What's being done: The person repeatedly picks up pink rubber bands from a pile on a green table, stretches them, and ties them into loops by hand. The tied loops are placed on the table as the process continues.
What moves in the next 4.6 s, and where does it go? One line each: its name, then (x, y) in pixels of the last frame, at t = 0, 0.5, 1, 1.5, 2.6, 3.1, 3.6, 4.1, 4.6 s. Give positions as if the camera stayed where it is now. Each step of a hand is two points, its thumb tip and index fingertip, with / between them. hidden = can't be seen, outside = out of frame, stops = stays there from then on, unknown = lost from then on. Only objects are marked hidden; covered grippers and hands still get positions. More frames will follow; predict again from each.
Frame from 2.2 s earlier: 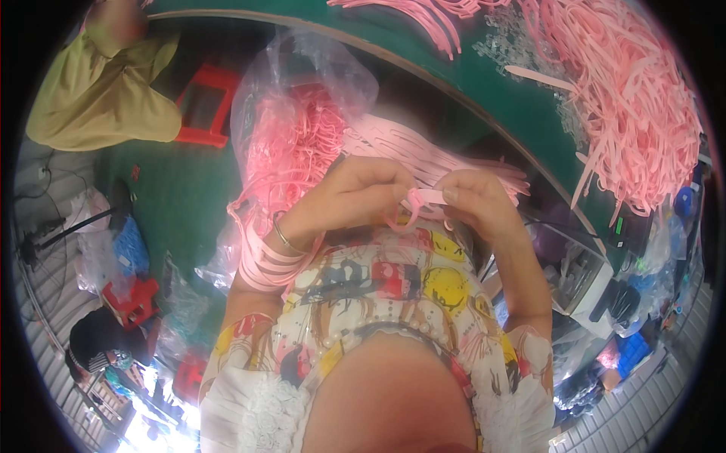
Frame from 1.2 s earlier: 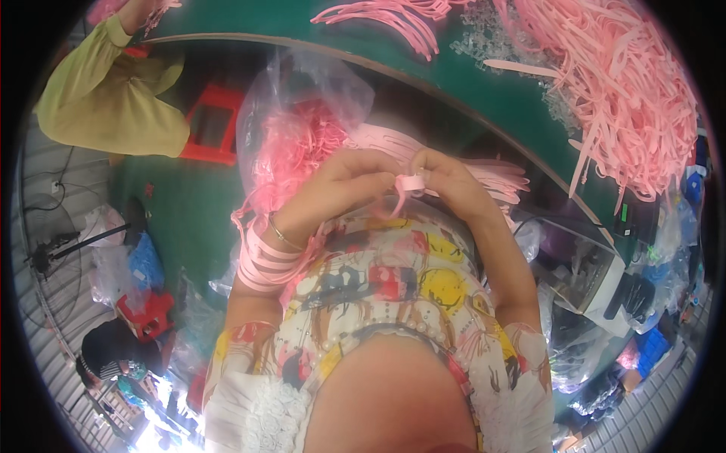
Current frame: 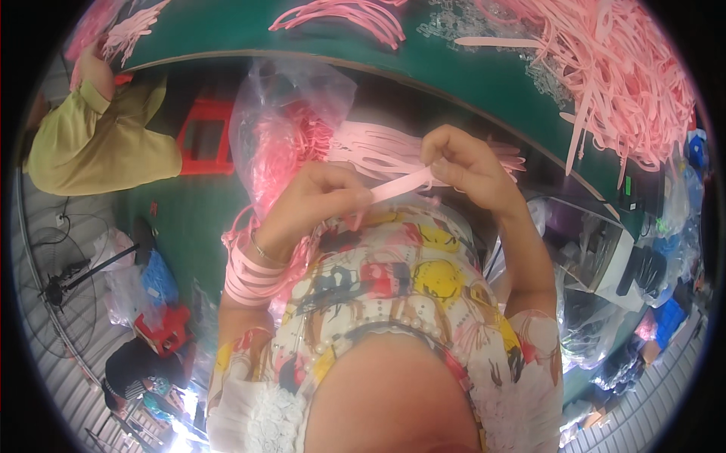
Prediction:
pink rubber strap: (399, 186) (403, 184) (419, 194) (420, 199) (403, 188) (403, 194) (396, 204) (399, 200) (395, 186)
clear plastic buckle: hidden hidden hidden hidden (400, 179) (395, 184) (390, 193) hidden hidden
left hand: (365, 198)/(361, 211) (369, 195)/(368, 208) (396, 211)/(397, 213) (397, 210)/(398, 212) (388, 194)/(392, 203) (384, 198)/(387, 205) (376, 203)/(376, 214) (377, 199)/(378, 204) (378, 188)/(379, 180)
right hand: (432, 166)/(424, 158) (434, 163)/(426, 156) (450, 76)/(448, 60) (434, 40)/(433, 29) (406, 172)/(406, 163) (408, 182)/(397, 175) (402, 198)/(393, 191) (404, 186)/(392, 182) (408, 180)/(398, 180)

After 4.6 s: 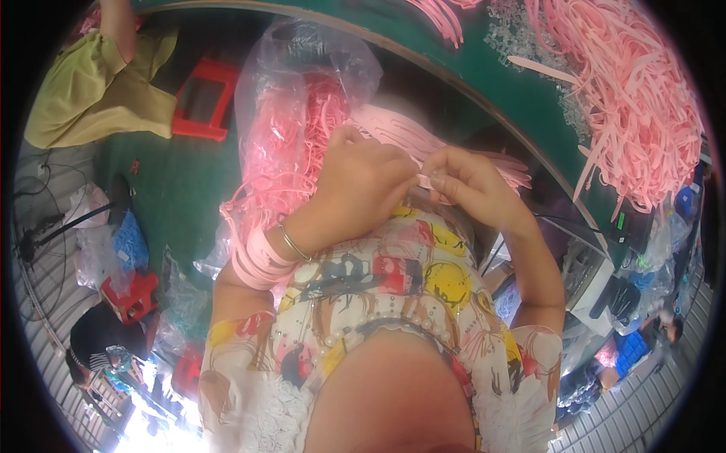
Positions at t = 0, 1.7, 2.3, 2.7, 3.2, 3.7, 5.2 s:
pink rubber strap: (423, 181) (409, 173) (409, 178) (417, 181) (421, 185) (423, 188) (418, 154)
left hand: (406, 180)/(411, 172) (421, 179)/(421, 171) (404, 186)/(408, 175) (406, 186)/(406, 176) (412, 196)/(414, 185) (416, 198)/(418, 188) (362, 152)/(369, 145)
right hand: (436, 177)/(425, 176) (432, 177)/(432, 168) (429, 187)/(432, 180) (433, 180)/(430, 184) (437, 186)/(434, 193) (434, 192)/(434, 199) (466, 158)/(452, 142)

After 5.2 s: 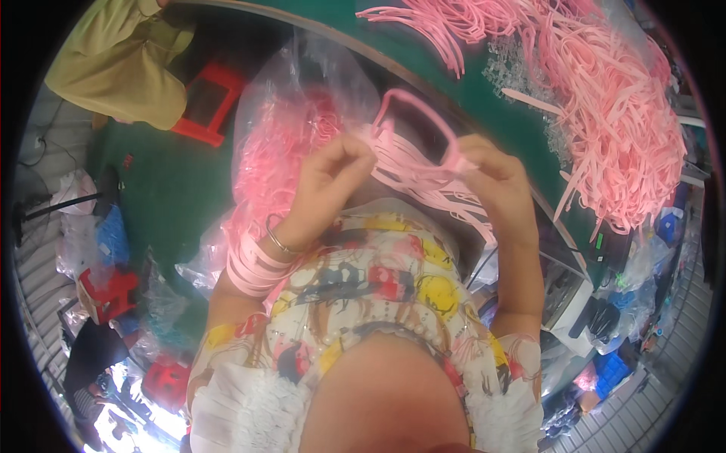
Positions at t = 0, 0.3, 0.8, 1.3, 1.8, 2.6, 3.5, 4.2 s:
pink goggle frame: (420, 108) (472, 80) (506, 140) (441, 160) (467, 177) (454, 179) (462, 194) (464, 221)
pink rubber strap: (417, 170) (459, 151) (382, 172) (409, 143) (441, 161) (432, 180) (433, 182) (437, 197)
left hand: (367, 164)/(374, 159) (389, 150)/(419, 157) (326, 107)/(346, 97) (423, 136)/(437, 144) (438, 151)/(453, 164) (425, 151)/(430, 148) (410, 171)/(411, 183) (417, 189)/(408, 194)
right hand: (460, 175)/(448, 160) (548, 179)/(522, 151) (542, 212)/(523, 195) (428, 195)/(460, 141) (455, 194)/(472, 146) (442, 194)/(465, 143) (459, 204)/(460, 178) (456, 207)/(453, 208)

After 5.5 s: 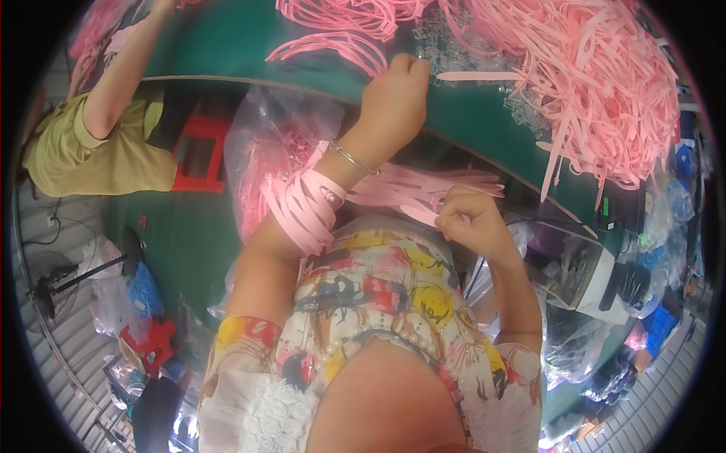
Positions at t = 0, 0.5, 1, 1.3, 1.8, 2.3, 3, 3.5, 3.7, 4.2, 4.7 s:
pink rubber strap: (421, 214) (410, 217) (410, 218) (421, 207) (417, 207) (424, 201) (429, 222) (425, 222) (425, 225) (433, 238) (427, 227)
clear plastic buckle: hidden hidden hidden hidden hidden (442, 84) (438, 197) (438, 205) (437, 209) (436, 223) (425, 227)
left hand: (423, 84)/(426, 69) (415, 95)/(419, 86) (419, 96)/(419, 79) (418, 90)/(429, 71) (427, 87)/(433, 77) (441, 87)/(440, 83) (438, 205)/(449, 188) (429, 205)/(436, 199) (426, 212)/(433, 206) (417, 225)/(429, 216) (415, 225)/(421, 228)
right hand: (436, 224)/(441, 227) (429, 227)/(432, 227) (428, 227)/(432, 227) (441, 216)/(444, 217) (437, 217)/(439, 217) (443, 208)/(447, 209) (449, 225)/(452, 224) (446, 225)/(451, 225) (446, 224)/(451, 224) (444, 218)/(444, 219) (440, 226)/(439, 227)

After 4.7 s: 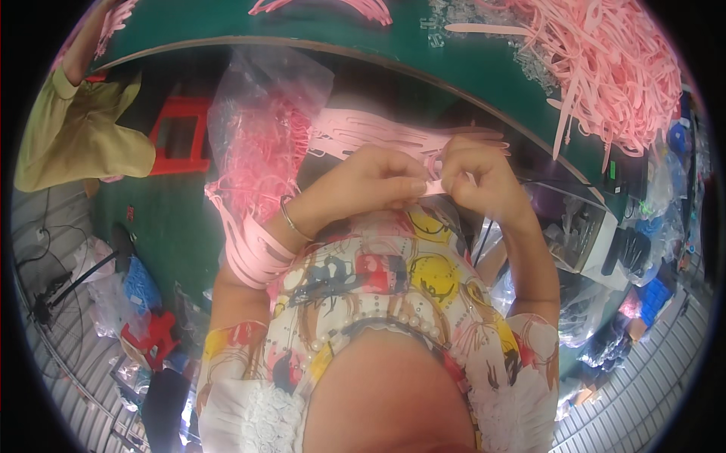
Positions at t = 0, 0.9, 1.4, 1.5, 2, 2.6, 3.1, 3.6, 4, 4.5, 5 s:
pink goggle frame: hidden hidden hidden hidden hidden hidden hidden (326, 106) (250, 166) hidden hidden
pink rubber strap: (434, 187) (426, 194) (427, 185) (429, 185) (429, 171) (409, 182) (404, 179) (317, 160) (241, 199) hidden hidden
left hand: (422, 185)/(427, 189) (417, 190)/(425, 200) (414, 181)/(415, 194) (415, 181)/(416, 195) (411, 176)/(414, 166) (406, 180)/(407, 192) (405, 183)/(409, 179) (295, 143)/(325, 118) (347, 150)/(366, 133) (446, 222)/(459, 209) (415, 164)/(425, 152)
right hand: (449, 185)/(448, 187) (439, 192)/(443, 190) (422, 195)/(423, 174) (424, 197)/(423, 175) (425, 184)/(421, 163) (414, 191)/(414, 175) (424, 186)/(418, 176) (363, 157)/(360, 124) (243, 220)/(250, 222) (321, 16)/(331, 17) outside

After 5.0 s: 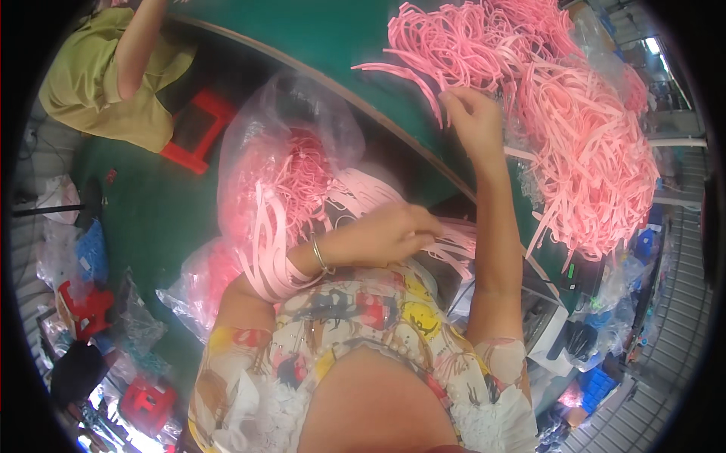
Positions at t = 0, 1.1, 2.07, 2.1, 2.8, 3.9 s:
pink goggle frame: (424, 66) (394, 241) (408, 245) (408, 246) (392, 255) (398, 243)
pink rubber strap: hidden (438, 254) (475, 273) (475, 274) (409, 246) (415, 225)
left hand: (429, 241)/(436, 234) (390, 232)/(397, 227) (404, 234)/(410, 233) (405, 235)/(412, 233) (384, 239)/(392, 245) (396, 233)/(400, 229)
right hand: (445, 96)/(443, 95) (458, 235)/(465, 220) (474, 264)/(465, 256) (477, 269)/(467, 260) (419, 241)/(412, 248) (413, 241)/(417, 234)

